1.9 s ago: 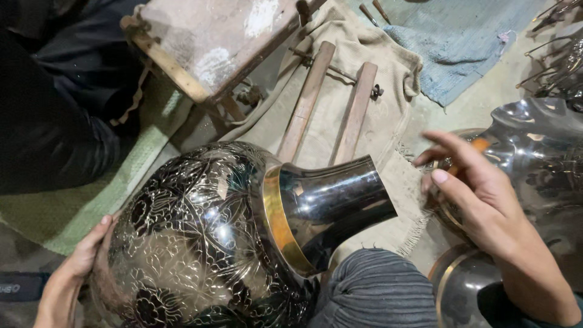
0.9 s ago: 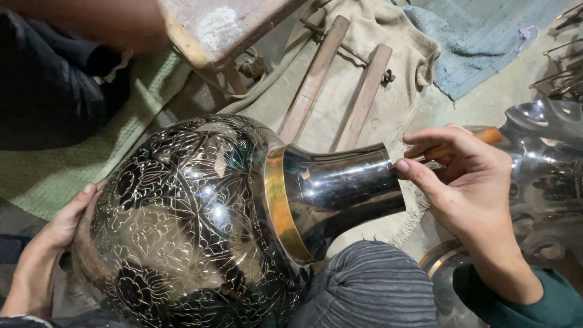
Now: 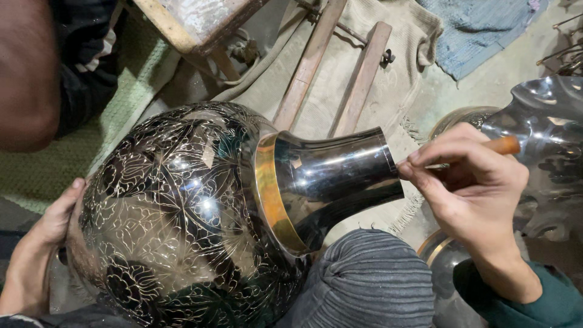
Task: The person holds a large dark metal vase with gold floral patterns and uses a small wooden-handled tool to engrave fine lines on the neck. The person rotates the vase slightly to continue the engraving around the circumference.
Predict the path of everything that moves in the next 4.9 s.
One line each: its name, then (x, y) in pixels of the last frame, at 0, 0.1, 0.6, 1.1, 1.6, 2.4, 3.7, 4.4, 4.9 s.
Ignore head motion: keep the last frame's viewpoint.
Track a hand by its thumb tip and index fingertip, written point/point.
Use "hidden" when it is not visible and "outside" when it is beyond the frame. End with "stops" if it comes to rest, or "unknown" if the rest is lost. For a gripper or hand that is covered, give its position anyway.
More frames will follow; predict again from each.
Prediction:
large dark engraved metal vase: (210, 205) (209, 206) (205, 205) (201, 202) (200, 201) (199, 198) (205, 202) (200, 200) (195, 201)
wooden-handled engraving tool: (460, 158) (460, 162) (464, 169) (465, 178) (466, 185) (468, 195) (462, 170) (465, 182) (460, 188)
left hand: (79, 183)/(105, 185) (80, 180)/(104, 181) (77, 177)/(103, 185) (68, 178)/(97, 190) (66, 178)/(95, 187) (65, 175)/(93, 182) (69, 178)/(99, 188) (61, 174)/(90, 185) (55, 177)/(86, 184)
right hand: (408, 165)/(416, 157) (409, 171)/(417, 164) (410, 178)/(421, 175) (407, 179)/(423, 186) (409, 185)/(424, 195) (413, 197)/(428, 208) (408, 179)/(415, 183) (416, 183)/(423, 193) (406, 194)/(417, 198)

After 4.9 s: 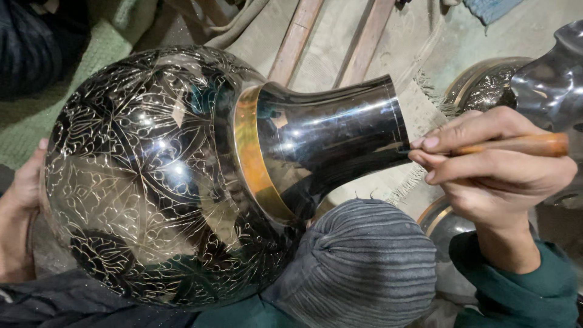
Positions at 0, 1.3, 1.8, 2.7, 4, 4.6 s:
large dark engraved metal vase: (193, 169) (193, 167) (175, 170) (195, 162) (195, 168) (193, 170)
wooden-handled engraving tool: (487, 149) (489, 162) (477, 165) (418, 148) (479, 89) (481, 99)
left hand: (43, 141)/(77, 150) (43, 137)/(77, 148) (51, 135)/(82, 147) (38, 152)/(78, 159) (34, 146)/(68, 126) (31, 146)/(65, 127)
right hand: (418, 157)/(432, 162) (418, 170)/(434, 176) (419, 176)/(427, 180) (374, 172)/(389, 157) (406, 106)/(413, 83) (413, 120)/(413, 109)

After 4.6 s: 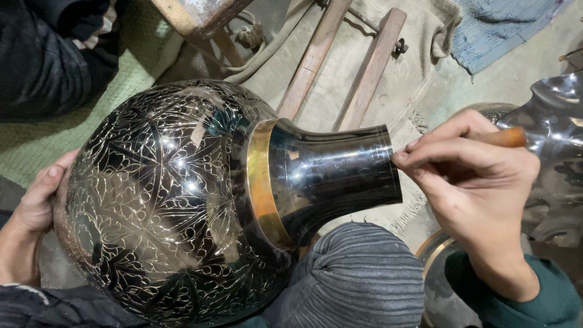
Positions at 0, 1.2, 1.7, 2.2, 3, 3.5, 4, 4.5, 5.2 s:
wooden-handled engraving tool: (461, 148) (461, 181) (461, 193) (459, 199) (414, 184) (468, 143) (450, 145) (456, 151) (458, 160)
left hand: (57, 166)/(87, 149) (55, 166)/(91, 153) (55, 165)/(91, 152) (52, 166)/(93, 154) (55, 170)/(98, 147) (62, 176)/(96, 147) (62, 174)/(90, 141) (67, 225)/(90, 125) (61, 225)/(88, 126)
right hand: (406, 160)/(406, 152) (401, 177)/(410, 184) (402, 192)/(413, 200) (402, 197)/(414, 203) (365, 199)/(375, 194) (419, 156)/(419, 135) (397, 152)/(406, 124) (405, 158)/(412, 144) (403, 161)/(408, 162)

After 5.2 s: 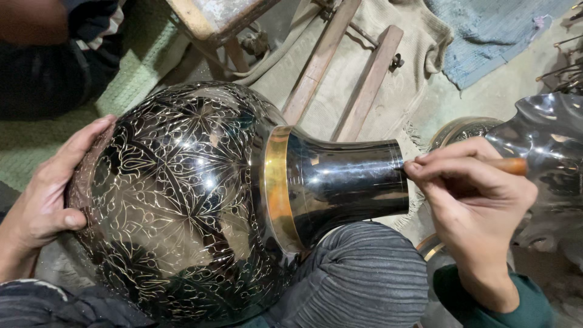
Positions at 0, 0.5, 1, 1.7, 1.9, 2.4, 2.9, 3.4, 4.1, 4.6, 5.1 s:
wooden-handled engraving tool: (465, 168) (466, 178) (465, 197) (461, 209) (461, 212) (418, 196) (412, 188) (480, 161) (460, 153) (463, 169) (466, 177)
left hand: (81, 220)/(103, 121) (76, 218)/(102, 120) (79, 216)/(104, 119) (78, 211)/(105, 116) (76, 210)/(104, 115) (84, 203)/(112, 113) (83, 187)/(113, 114) (82, 186)/(113, 115) (79, 188)/(113, 114) (79, 186)/(111, 114) (83, 183)/(111, 114)
right hand: (413, 167)/(418, 168) (413, 178)/(421, 180) (411, 191)/(422, 201) (406, 202)/(421, 213) (409, 207)/(421, 218) (382, 215)/(382, 197) (375, 193)/(387, 206) (437, 175)/(437, 151) (412, 162)/(415, 149) (416, 176)/(419, 173) (415, 178)/(421, 180)

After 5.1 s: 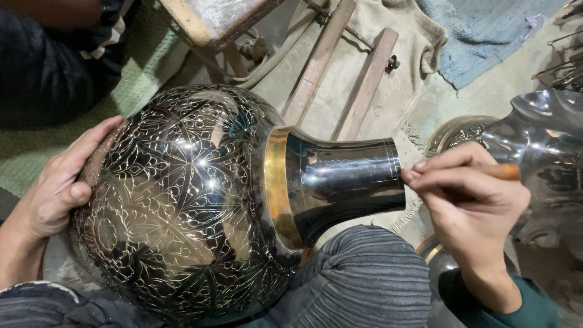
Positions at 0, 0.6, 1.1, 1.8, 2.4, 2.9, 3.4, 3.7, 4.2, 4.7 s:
wooden-handled engraving tool: (461, 173) (461, 190) (459, 200) (459, 215) (420, 195) (418, 194) (463, 164) (453, 164) (454, 166) (455, 180)
left hand: (88, 188)/(113, 120) (80, 191)/(111, 119) (81, 187)/(109, 119) (78, 189)/(108, 120) (73, 173)/(106, 133) (80, 174)/(109, 133) (79, 172)/(108, 132) (83, 175)/(111, 135) (82, 173)/(110, 133) (77, 171)/(105, 131)
right hand: (411, 176)/(417, 177) (410, 188)/(419, 194) (408, 199)/(419, 206) (406, 213)/(420, 218) (388, 212)/(390, 201) (375, 201)/(402, 211) (422, 180)/(424, 152) (408, 172)/(417, 149) (407, 171)/(413, 164) (405, 183)/(412, 187)

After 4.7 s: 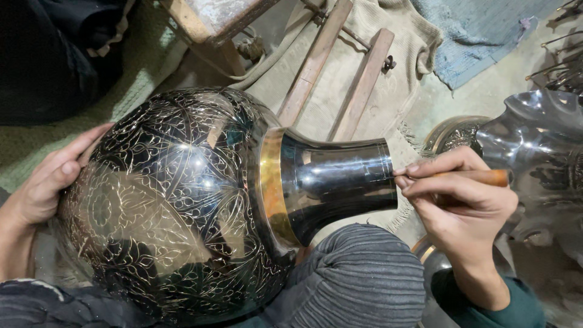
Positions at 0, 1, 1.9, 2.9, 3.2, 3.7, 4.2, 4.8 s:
wooden-handled engraving tool: (451, 177) (450, 185) (451, 210) (411, 193) (415, 194) (428, 176) (453, 141) (448, 129)
left hand: (75, 165)/(103, 126) (76, 163)/(102, 125) (71, 162)/(101, 124) (66, 167)/(98, 139) (79, 169)/(104, 136) (89, 162)/(117, 131) (95, 161)/(119, 134) (90, 158)/(115, 132)
right hand: (402, 180)/(409, 184) (400, 184)/(410, 189) (398, 204)/(409, 213) (371, 208)/(373, 197) (369, 205)/(377, 191) (404, 164)/(395, 168) (408, 147)/(418, 122) (403, 143)/(404, 121)

